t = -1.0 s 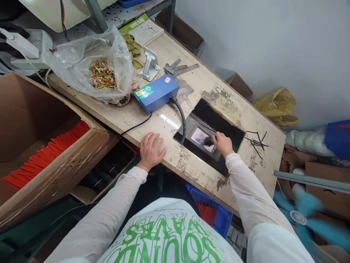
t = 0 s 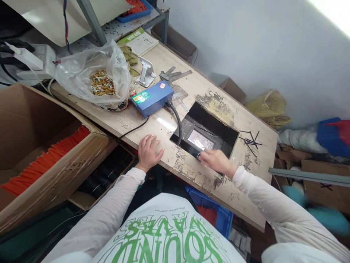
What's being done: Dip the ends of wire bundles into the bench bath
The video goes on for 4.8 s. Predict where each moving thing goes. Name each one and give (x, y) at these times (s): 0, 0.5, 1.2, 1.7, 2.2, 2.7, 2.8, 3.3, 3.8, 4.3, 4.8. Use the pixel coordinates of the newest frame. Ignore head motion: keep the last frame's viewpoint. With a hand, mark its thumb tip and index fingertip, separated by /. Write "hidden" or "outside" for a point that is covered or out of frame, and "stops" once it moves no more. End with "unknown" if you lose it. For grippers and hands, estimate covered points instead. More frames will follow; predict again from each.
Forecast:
bundle of short black wires: (200, 156) (198, 144) (161, 147) (169, 147) (178, 160) (181, 156) (179, 166) (169, 164) (167, 171) (162, 166) (164, 164)
left hand: (163, 149)/(161, 142) (184, 160)/(183, 160) (170, 158)/(166, 141) (182, 162)/(179, 147) (191, 174)/(188, 156) (193, 178)/(189, 159) (188, 178)/(191, 160) (184, 166)/(181, 155) (182, 177)/(182, 162) (179, 180)/(177, 168) (180, 176)/(176, 162)
right hand: (206, 148)/(208, 151) (210, 142)/(208, 143) (182, 155)/(183, 149) (162, 160)/(163, 145) (167, 173)/(162, 158) (169, 179)/(167, 174) (176, 183)/(169, 179) (183, 162)/(184, 157) (173, 166)/(175, 167) (170, 167)/(167, 169) (170, 165)/(165, 165)

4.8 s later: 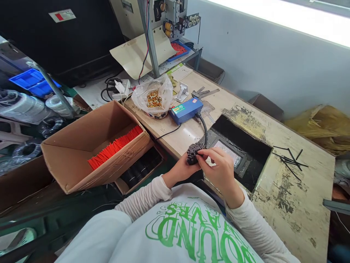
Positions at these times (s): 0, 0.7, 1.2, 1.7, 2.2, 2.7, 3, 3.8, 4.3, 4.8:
bundle of short black wires: (195, 155) (203, 163) (210, 160) (195, 147) (191, 145) (187, 156) (176, 159) (163, 162) (167, 172) (173, 177)
single short black wire: (199, 154) (245, 142) (264, 157) (300, 162) hidden hidden hidden hidden hidden hidden
left hand: (208, 166)/(204, 156) (213, 165)/(210, 162) (220, 161)/(215, 153) (206, 150)/(200, 146) (200, 153)/(197, 145) (198, 168)/(198, 155) (186, 169)/(184, 155) (170, 171)/(161, 169) (131, 171)/(151, 162) (158, 178)/(162, 175)
right hand: (200, 155)/(197, 154) (265, 137)/(263, 142) (281, 156)/(279, 162) (302, 161)/(302, 164) (210, 159)/(211, 154) (182, 170)/(177, 162) (170, 172)/(165, 162) (153, 186)/(156, 184) (164, 196)/(162, 185) (170, 204)/(168, 192)

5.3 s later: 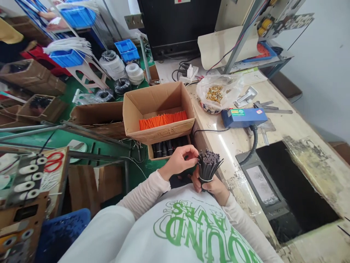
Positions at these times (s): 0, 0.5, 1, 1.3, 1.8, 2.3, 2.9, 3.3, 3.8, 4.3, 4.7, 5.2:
bundle of short black wires: (208, 169) (205, 165) (205, 160) (201, 159) (196, 159) (200, 159) (204, 164) (207, 165) (206, 165) (206, 166) (204, 166) (179, 149)
left hand: (200, 161)/(196, 160) (190, 153)/(188, 156) (175, 140)/(177, 137) (201, 153)/(214, 154) (205, 151)/(203, 153) (211, 157)/(206, 153) (214, 163)/(209, 160) (216, 165)/(213, 157) (218, 167)/(215, 158) (217, 161)/(215, 156) (213, 162)/(211, 158) (185, 149)/(182, 149)
right hand: (203, 189)/(198, 177) (201, 182)/(196, 174) (204, 177)/(199, 170) (208, 169)/(198, 168) (202, 162)/(195, 167) (207, 150)/(208, 146) (208, 153)/(204, 146) (213, 153)/(211, 153) (211, 152)/(209, 152) (212, 150)/(212, 153) (209, 151)/(210, 152) (214, 160)/(214, 160)

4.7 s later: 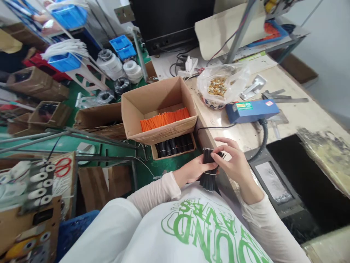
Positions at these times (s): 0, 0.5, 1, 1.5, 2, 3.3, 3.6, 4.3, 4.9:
bundle of short black wires: (209, 169) (182, 148) (187, 143) (187, 142) (187, 141) (188, 143) (188, 143) hidden hidden
cardboard box of orange wires: (159, 110) (159, 110) (159, 110) (158, 108) (157, 107) (167, 109) (174, 108) (161, 125) (161, 125)
left hand: (219, 165)/(216, 159) (188, 148)/(185, 148) (192, 140)/(187, 139) unknown
right hand: (214, 153)/(215, 153) (220, 159)/(220, 159) (219, 161)/(218, 161) (183, 124)/(181, 121) (181, 121)/(184, 121) (186, 123)/(187, 122) (182, 127)/(183, 120) (80, 139)/(82, 139) (59, 104)/(59, 107)

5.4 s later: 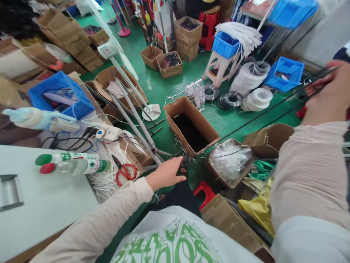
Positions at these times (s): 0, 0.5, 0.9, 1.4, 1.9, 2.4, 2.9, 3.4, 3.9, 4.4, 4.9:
long black cable: (241, 128) (183, 141) (157, 138) (150, 137) (142, 137) (138, 134) (135, 138) (138, 141) (142, 145) (160, 142) (161, 134)
left hand: (184, 177)/(185, 161) (168, 142)/(170, 136) (161, 147)/(158, 134) (144, 140)/(144, 133) (134, 140)/(136, 126) (128, 138)/(127, 124) (129, 146)/(129, 131) (137, 147)/(138, 139) (141, 143)/(137, 135) (154, 145)/(158, 139) (161, 134)/(158, 137)
right hand: (341, 68)/(318, 63) (254, 109)/(252, 105) (165, 147)/(153, 136) (160, 138)/(159, 137) (155, 134)/(155, 129) (156, 143)/(155, 140) (148, 138)/(144, 131) (144, 133)/(152, 137) (145, 146)/(151, 145) (161, 147)/(170, 145) (165, 126)/(173, 133)

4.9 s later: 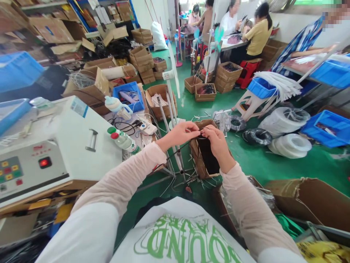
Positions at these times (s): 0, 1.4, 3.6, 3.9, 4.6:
long black cable: (200, 134) (194, 129) (198, 135) (188, 143) (192, 143)
left hand: (201, 133)/(198, 135) (191, 136)/(193, 131) (181, 129)/(181, 128) (184, 130)/(182, 128) (187, 133)/(185, 132)
right hand: (203, 130)/(206, 138) (215, 102)/(214, 113) unknown

